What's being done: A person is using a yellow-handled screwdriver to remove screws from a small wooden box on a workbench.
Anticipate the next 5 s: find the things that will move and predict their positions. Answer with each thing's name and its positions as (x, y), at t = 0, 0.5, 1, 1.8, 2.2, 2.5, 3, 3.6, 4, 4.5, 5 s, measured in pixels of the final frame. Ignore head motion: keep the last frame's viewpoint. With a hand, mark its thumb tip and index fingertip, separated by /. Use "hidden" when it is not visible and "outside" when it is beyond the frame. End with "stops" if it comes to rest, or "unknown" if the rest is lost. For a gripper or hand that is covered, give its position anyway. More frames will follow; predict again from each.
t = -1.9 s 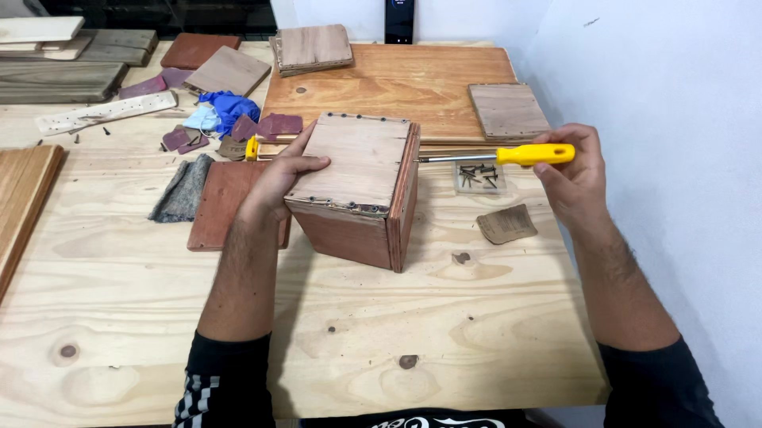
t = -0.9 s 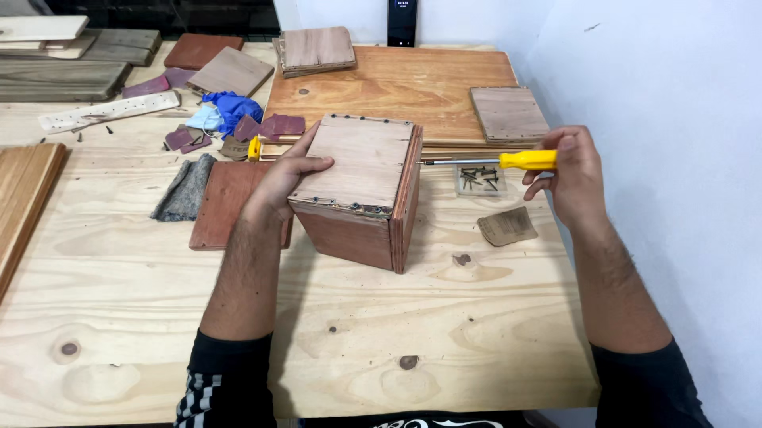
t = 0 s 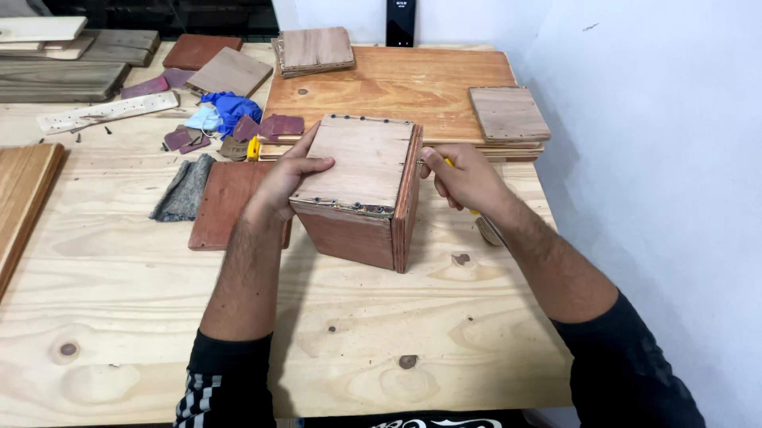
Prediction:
yellow-handled screwdriver: (473, 207) (484, 156) (500, 176) (504, 167) (500, 171) (498, 171) (495, 188) (493, 191) (495, 186) (499, 191) (499, 192)
small dark screw: (424, 162) (469, 163) hidden hidden hidden hidden hidden hidden hidden hidden hidden
right hand: (431, 151)/(424, 173) (465, 159)/(467, 157) (524, 128)/(521, 141) (571, 143)/(551, 148) (537, 146)/(532, 167) (532, 157)/(529, 165) (517, 198)/(504, 181) (525, 189)/(498, 179) (513, 205)/(500, 178) (514, 204)/(510, 181) (518, 189)/(498, 183)

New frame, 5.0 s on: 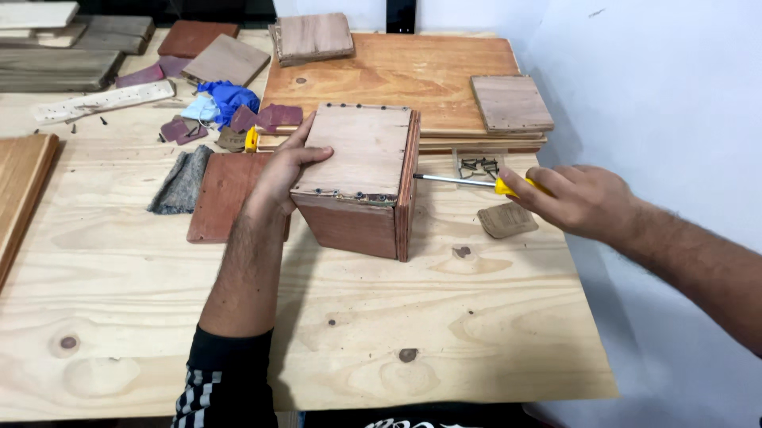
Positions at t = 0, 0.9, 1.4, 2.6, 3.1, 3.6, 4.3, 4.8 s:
left hand: (329, 153)/(323, 108) (330, 148)/(314, 108) (324, 145)/(311, 114) (402, 211)/(386, 167) stops
right hand: (522, 182)/(502, 176) (503, 192)/(493, 210) (520, 179)/(501, 184) (525, 199)/(512, 177) (522, 202)/(513, 187) (537, 161)/(521, 185) (525, 192)/(535, 176) (530, 192)/(534, 175)

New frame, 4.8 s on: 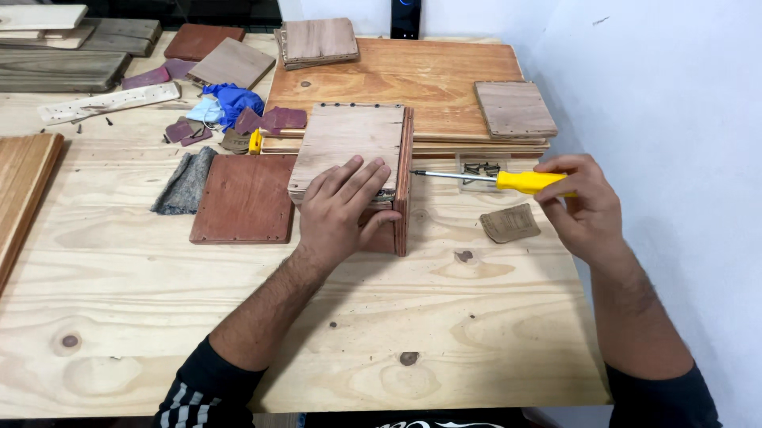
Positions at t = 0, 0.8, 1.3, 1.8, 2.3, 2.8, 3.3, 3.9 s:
yellow-handled screwdriver: (505, 180) (507, 169) (478, 213) (452, 175) (510, 144) (519, 175) (508, 173) (508, 174)
small dark screw: (414, 172) (416, 168) (416, 171) (415, 170) (484, 146) hidden hidden hidden
right hand: (533, 197)/(537, 180) (545, 162)/(551, 151) (446, 166)/(446, 167) (422, 169)/(421, 176) (489, 150)/(499, 146) (581, 130)/(560, 144) (589, 150)/(565, 153) (589, 154)/(565, 155)

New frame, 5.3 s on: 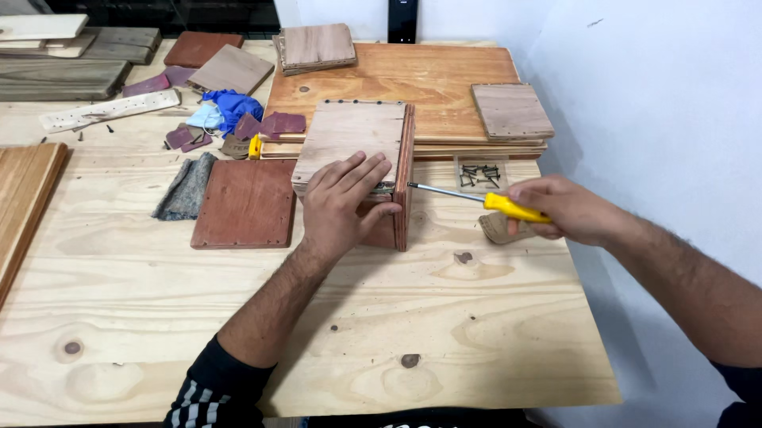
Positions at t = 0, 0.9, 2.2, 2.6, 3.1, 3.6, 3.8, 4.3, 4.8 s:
right hand: (513, 190)/(492, 194) (509, 209)/(498, 190) (552, 188)/(519, 198) (542, 205)/(527, 188) (552, 182)/(527, 200) (540, 198)/(528, 193) (529, 221)/(534, 177) (558, 194)/(536, 176) (555, 180)/(532, 194)

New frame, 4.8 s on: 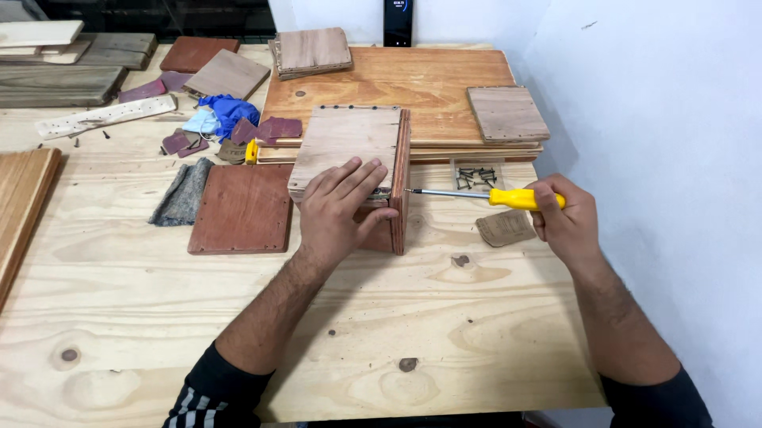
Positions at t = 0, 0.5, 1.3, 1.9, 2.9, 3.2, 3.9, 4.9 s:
yellow-handled screwdriver: (497, 197) (500, 196) (501, 198) (504, 199) (454, 222) (443, 198) (446, 198) (531, 149)
small wooden box: (351, 180) (349, 179) (350, 179) (351, 179) (350, 181) (350, 181) (351, 181) (391, 180)
right hand: (551, 182)/(529, 195) (539, 197)/(534, 188) (553, 190)/(532, 193) (528, 217)/(543, 188) (415, 185)/(414, 199) (412, 191)/(416, 188) (415, 191)/(419, 189) (563, 119)/(591, 99)

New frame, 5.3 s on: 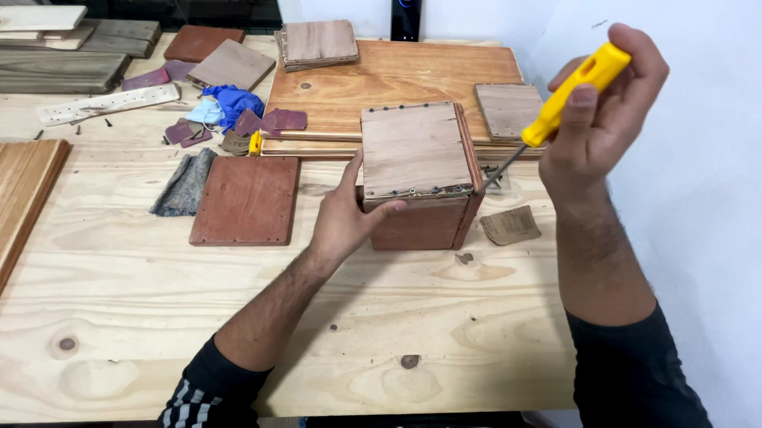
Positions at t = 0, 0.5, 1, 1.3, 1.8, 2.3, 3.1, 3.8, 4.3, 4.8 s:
yellow-handled screwdriver: (542, 126) (502, 118) (485, 112) (467, 110) (483, 112) (490, 112) (477, 119) (472, 131) (435, 126) (320, 123)
left hand: (405, 205)/(361, 146) (402, 202)/(359, 144) (401, 204)/(355, 144) (400, 206)/(378, 157) (401, 203)/(376, 151) (489, 133)/(491, 118) (482, 126)/(501, 111) (502, 141)/(463, 124) (468, 145)/(459, 112) (343, 127)/(329, 111)
right hand: (591, 83)/(608, 35) (530, 76)/(550, 27) (480, 62)/(494, 24) (489, 24)/(465, 78) (473, 48)/(491, 34) (473, 81)/(477, 32) (498, 81)/(488, 40) (484, 103)/(497, 54) (481, 164)/(470, 150) (460, 189)/(472, 186)

